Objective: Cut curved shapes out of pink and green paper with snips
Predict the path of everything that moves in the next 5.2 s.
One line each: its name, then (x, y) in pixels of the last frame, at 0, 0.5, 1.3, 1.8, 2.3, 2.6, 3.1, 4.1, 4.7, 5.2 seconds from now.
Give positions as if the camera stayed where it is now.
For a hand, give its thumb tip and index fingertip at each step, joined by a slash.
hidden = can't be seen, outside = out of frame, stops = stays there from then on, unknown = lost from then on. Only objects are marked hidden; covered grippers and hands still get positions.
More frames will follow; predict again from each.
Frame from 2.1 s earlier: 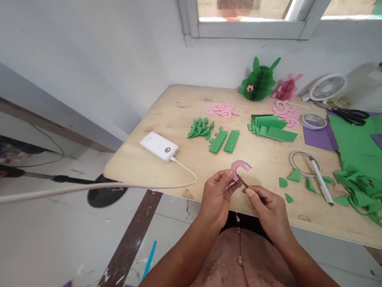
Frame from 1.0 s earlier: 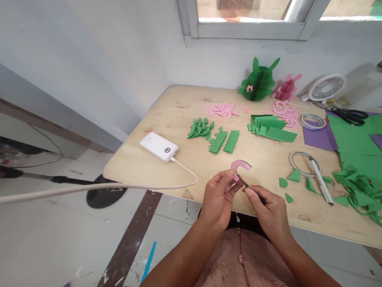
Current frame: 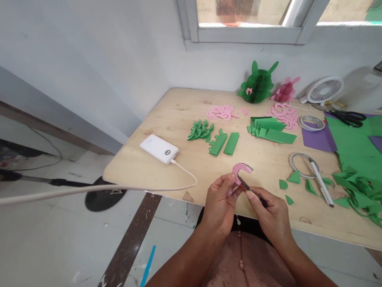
curved pink paper cutout: (236, 170) (236, 170) (237, 171) (238, 171) (236, 171) (236, 171) (236, 172) (237, 180) (235, 188) (232, 189)
blue-handled thread snips: (246, 187) (246, 186) (247, 185) (248, 187) (247, 185) (246, 183) (261, 191) (254, 186) (252, 191) (255, 192)
right hand: (247, 192)/(241, 193) (247, 193)/(241, 194) (249, 193)/(242, 192) (249, 193)/(243, 194) (247, 192)/(241, 193) (247, 191)/(241, 193) (251, 194)/(249, 191) (242, 187)/(241, 192) (241, 193)/(242, 201) (246, 195)/(243, 196)

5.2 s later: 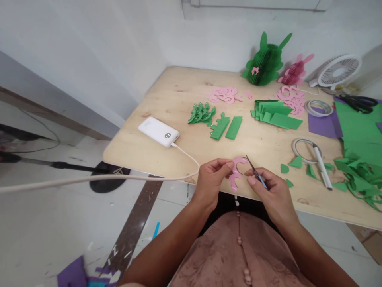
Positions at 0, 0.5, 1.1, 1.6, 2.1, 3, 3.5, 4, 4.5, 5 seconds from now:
curved pink paper cutout: (235, 171) (236, 174) (236, 176) (238, 178) (238, 178) (238, 176) (236, 178) (243, 184) (243, 187) (243, 190)
blue-handled thread snips: (258, 175) (249, 179) (249, 180) (250, 182) (250, 181) (251, 182) (262, 174) (265, 169) (265, 170) (260, 173)
left hand: (235, 163)/(235, 165) (237, 165)/(235, 167) (238, 166)/(236, 168) (240, 168)/(237, 170) (241, 167)/(238, 169) (240, 167)/(238, 170) (240, 167)/(237, 170) (246, 174)/(244, 175) (246, 178)/(244, 178) (249, 178)/(248, 180)
right hand: (248, 177)/(245, 179) (254, 184)/(252, 195) (253, 185)/(251, 196) (253, 187)/(250, 195) (253, 186)/(250, 196) (254, 186)/(250, 195) (265, 179)/(261, 185) (252, 173)/(252, 175) (251, 174)/(253, 179) (247, 178)/(250, 182)

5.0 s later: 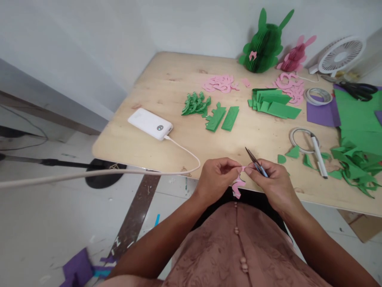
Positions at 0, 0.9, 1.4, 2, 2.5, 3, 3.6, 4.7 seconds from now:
curved pink paper cutout: (239, 182) (240, 185) (241, 184) (241, 184) (241, 184) (242, 184) (242, 183) (238, 171)
left hand: (245, 170)/(245, 171) (243, 169)/(243, 172) (244, 167)/(242, 172) (244, 167)/(242, 171) (244, 168)/(243, 172) (244, 168)/(242, 172) (245, 169)/(242, 173) (234, 160)/(232, 163)
right hand: (244, 169)/(247, 174) (243, 169)/(246, 174) (249, 165)/(247, 170) (244, 168)/(244, 174) (245, 168)/(245, 174) (245, 169)/(245, 175) (244, 170)/(246, 176) (258, 170)/(248, 179)

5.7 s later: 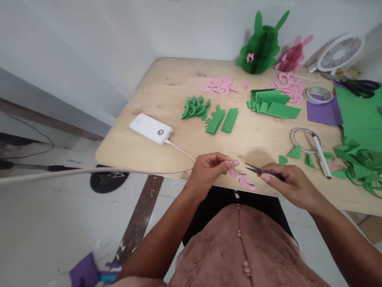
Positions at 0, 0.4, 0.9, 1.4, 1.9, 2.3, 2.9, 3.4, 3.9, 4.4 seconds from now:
curved pink paper cutout: (241, 176) (241, 173) (241, 164) (241, 163) (240, 162) (240, 162) (241, 164) (239, 163) (244, 167) (243, 167)
blue-handled thread snips: (259, 171) (254, 174) (244, 172) (241, 171) (241, 170) (241, 171) (242, 172) (272, 174) (270, 169) (270, 170)
left hand: (235, 163)/(234, 166) (236, 160)/(233, 164) (228, 155)/(229, 159) (229, 155)/(229, 160) (228, 154)/(228, 158) (227, 155)/(227, 159) (227, 156)/(227, 159) (226, 155)/(226, 157) (230, 158)/(229, 161) (229, 159)/(229, 163)
right hand: (260, 177)/(257, 183) (257, 179)/(250, 184) (243, 178)/(238, 177) (241, 176)/(236, 178) (241, 176)/(236, 179) (241, 177)/(236, 180) (241, 178)/(235, 174) (258, 175)/(261, 165) (256, 170)/(256, 178) (255, 171)/(258, 181)

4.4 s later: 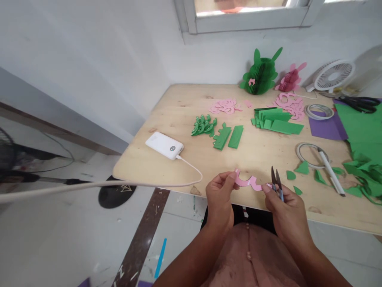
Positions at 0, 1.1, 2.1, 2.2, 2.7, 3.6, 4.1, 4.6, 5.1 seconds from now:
curved pink paper cutout: (251, 182) (251, 181) (245, 178) (246, 178) (243, 174) (244, 171) (241, 168) stops
blue-handled thread snips: (278, 184) (278, 185) (276, 182) (276, 181) (265, 181) (241, 181) stops
left hand: (237, 173)/(237, 177) (237, 174)/(236, 178) (236, 169)/(236, 173) (236, 168)/(235, 173) (235, 165)/(234, 170) (231, 168)/(230, 173) (232, 169)/(231, 171) (234, 170)/(234, 170) (232, 171)/(234, 169)
right hand: (263, 185)/(267, 196) (264, 186)/(267, 196) (264, 182)/(264, 180) (263, 182)/(262, 180) (254, 180)/(250, 179) (243, 188)/(236, 192) (240, 186)/(235, 190) (241, 185)/(235, 186) (240, 184)/(235, 184)

